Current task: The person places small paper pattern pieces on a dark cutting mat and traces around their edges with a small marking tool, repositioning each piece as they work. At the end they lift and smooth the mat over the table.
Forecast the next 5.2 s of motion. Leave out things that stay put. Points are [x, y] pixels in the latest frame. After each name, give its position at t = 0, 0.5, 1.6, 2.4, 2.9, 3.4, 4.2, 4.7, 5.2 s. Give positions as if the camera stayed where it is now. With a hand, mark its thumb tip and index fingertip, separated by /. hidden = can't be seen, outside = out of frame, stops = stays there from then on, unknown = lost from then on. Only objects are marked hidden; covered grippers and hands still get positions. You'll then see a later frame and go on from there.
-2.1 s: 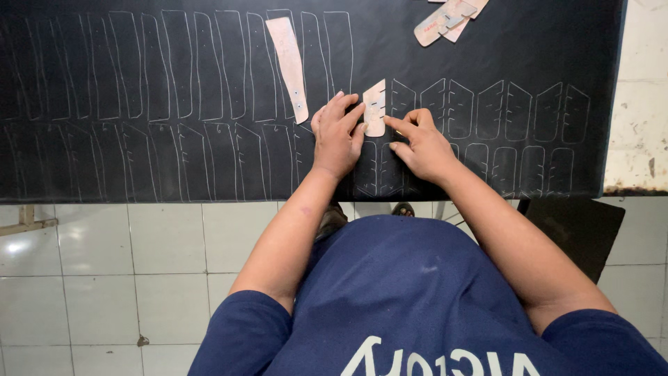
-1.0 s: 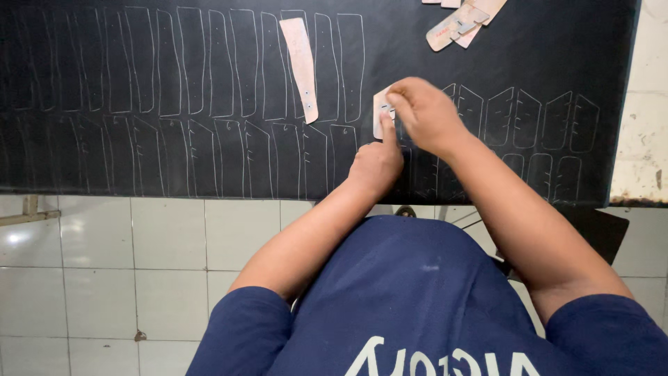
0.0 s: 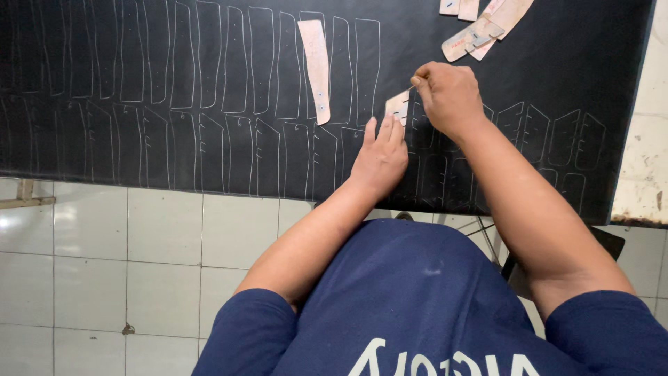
thin yellow marking tool: [414, 85] [410, 97] [419, 124] [394, 134] [413, 111] [468, 146] [549, 196] [549, 169] [513, 159]
left hand: [399, 148]/[396, 133] [393, 141]/[396, 136] [384, 133]/[388, 132] [377, 132]/[387, 132] [387, 141]/[388, 133] [387, 144]/[383, 127] [379, 144]/[376, 118] [379, 144]/[377, 117] [384, 144]/[379, 118]
right hand: [413, 78]/[417, 78] [411, 93]/[414, 91] [417, 124]/[417, 121] [395, 139]/[396, 134] [417, 111]/[417, 109] [475, 148]/[467, 150] [537, 209]/[547, 194] [546, 174]/[548, 156] [513, 169]/[510, 147]

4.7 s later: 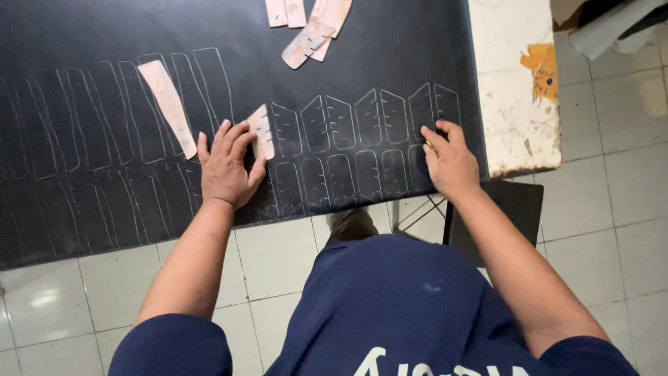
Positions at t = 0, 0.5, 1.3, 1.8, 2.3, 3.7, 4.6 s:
small notched paper pattern piece: [261, 133] [262, 134] [253, 132] [399, 126] [442, 74] stops
thin yellow marking tool: [428, 144] [391, 143] [373, 139] hidden hidden hidden hidden
left hand: [263, 159]/[252, 134] [268, 158]/[255, 135] [254, 146]/[245, 134] [384, 131]/[392, 126] [419, 77]/[415, 59] [428, 90]/[428, 56] [430, 91]/[428, 62]
right hand: [427, 150]/[424, 132] [393, 153]/[386, 132] [374, 151]/[365, 134] [415, 124]/[414, 116] [452, 76]/[455, 78] [451, 91]/[446, 75] [449, 93]/[446, 78]

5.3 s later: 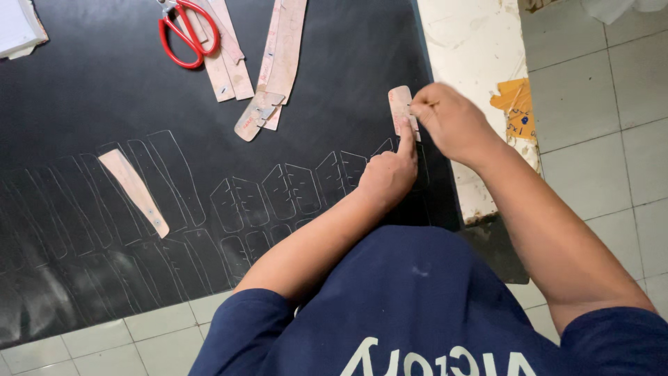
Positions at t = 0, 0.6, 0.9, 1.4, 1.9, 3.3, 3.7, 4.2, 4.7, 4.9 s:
small notched paper pattern piece: [403, 113] [400, 113] [402, 112] [404, 111] [404, 112] [403, 112] [402, 113] [400, 114] [373, 119] [372, 120]
thin yellow marking tool: [415, 107] [400, 106] [398, 82] [424, 102] [429, 118] [421, 135] [420, 125] [441, 112] [402, 140] [402, 140]
left hand: [407, 154]/[407, 126] [410, 151]/[402, 121] [407, 151]/[408, 129] [409, 153]/[411, 126] [398, 132]/[407, 129] [392, 129]/[391, 127] [392, 131]/[390, 128] [384, 130]/[386, 104] [366, 142]/[362, 115] [366, 143]/[362, 116]
right hand: [417, 106]/[419, 107] [395, 110]/[397, 109] [397, 84]/[396, 84] [423, 103]/[420, 102] [427, 119]/[423, 114] [420, 132]/[416, 130] [419, 125]/[417, 123] [429, 118]/[418, 115] [402, 147]/[390, 128] [402, 148]/[389, 128]

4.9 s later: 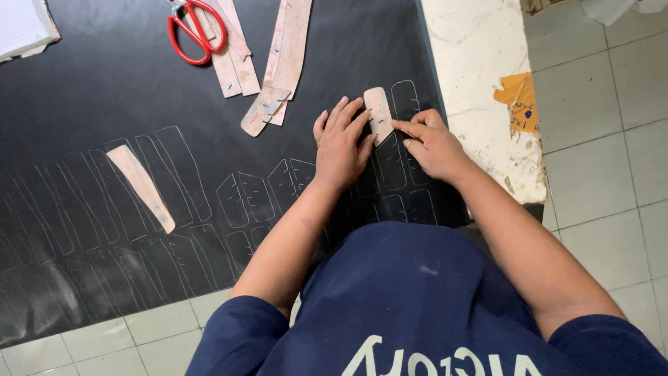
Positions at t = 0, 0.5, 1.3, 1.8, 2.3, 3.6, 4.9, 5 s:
thin yellow marking tool: [408, 136] [407, 136] [403, 113] [377, 140] [380, 116] [395, 87] [410, 130] [397, 141]
left hand: [372, 138]/[368, 111] [371, 139]/[369, 113] [390, 153]/[386, 136] [398, 164]/[393, 155] [399, 158]/[385, 130] [377, 142]/[386, 132] [376, 139]/[377, 136] [376, 140]/[376, 138]
right hand: [408, 143]/[394, 123] [406, 145]/[394, 126] [402, 118]/[400, 114] [375, 134]/[377, 135] [379, 118]/[380, 119] [392, 88]/[392, 87] [407, 132]/[404, 129] [397, 141]/[395, 138]

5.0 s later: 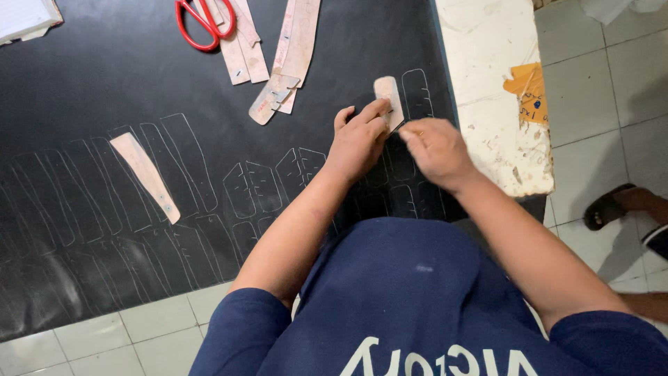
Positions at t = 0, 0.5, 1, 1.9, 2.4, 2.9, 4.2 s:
small notched paper pattern piece: [389, 104] [389, 103] [387, 103] [362, 110] stops
thin yellow marking tool: [406, 133] [413, 109] [430, 103] [392, 128] [392, 128] [384, 104] [378, 84]
left hand: [384, 132]/[384, 130] [386, 133]/[383, 131] [378, 133]/[380, 114] [356, 131]/[354, 116] [357, 132]/[354, 118] [371, 145]/[371, 131] [376, 149]/[373, 128]
right hand: [407, 133]/[404, 130] [411, 108]/[408, 107] [419, 99]/[407, 102] [391, 137]/[377, 118] [389, 139]/[376, 118] [384, 109]/[380, 103] [374, 85]/[375, 85]

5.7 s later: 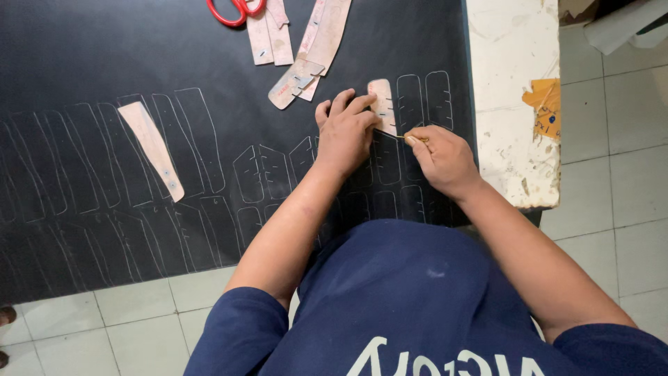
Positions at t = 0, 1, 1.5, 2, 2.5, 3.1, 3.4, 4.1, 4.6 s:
small notched paper pattern piece: [382, 107] [382, 105] [373, 107] [354, 111] stops
thin yellow marking tool: [410, 139] [395, 113] [414, 141] [383, 129] [381, 128] [380, 129] [382, 128] [350, 134] [355, 101]
left hand: [370, 127]/[376, 125] [369, 123]/[373, 124] [361, 124]/[359, 98] [345, 132]/[342, 110] [345, 131]/[341, 106] [345, 131]/[341, 107] [352, 137]/[358, 126] [376, 154]/[367, 141] [379, 151]/[358, 120]
right hand: [410, 139]/[407, 136] [398, 115]/[397, 113] [406, 110]/[394, 109] [382, 140]/[370, 118] [379, 143]/[368, 116] [377, 145]/[368, 117] [376, 139]/[370, 117] [346, 126]/[350, 125] [352, 105]/[354, 105]

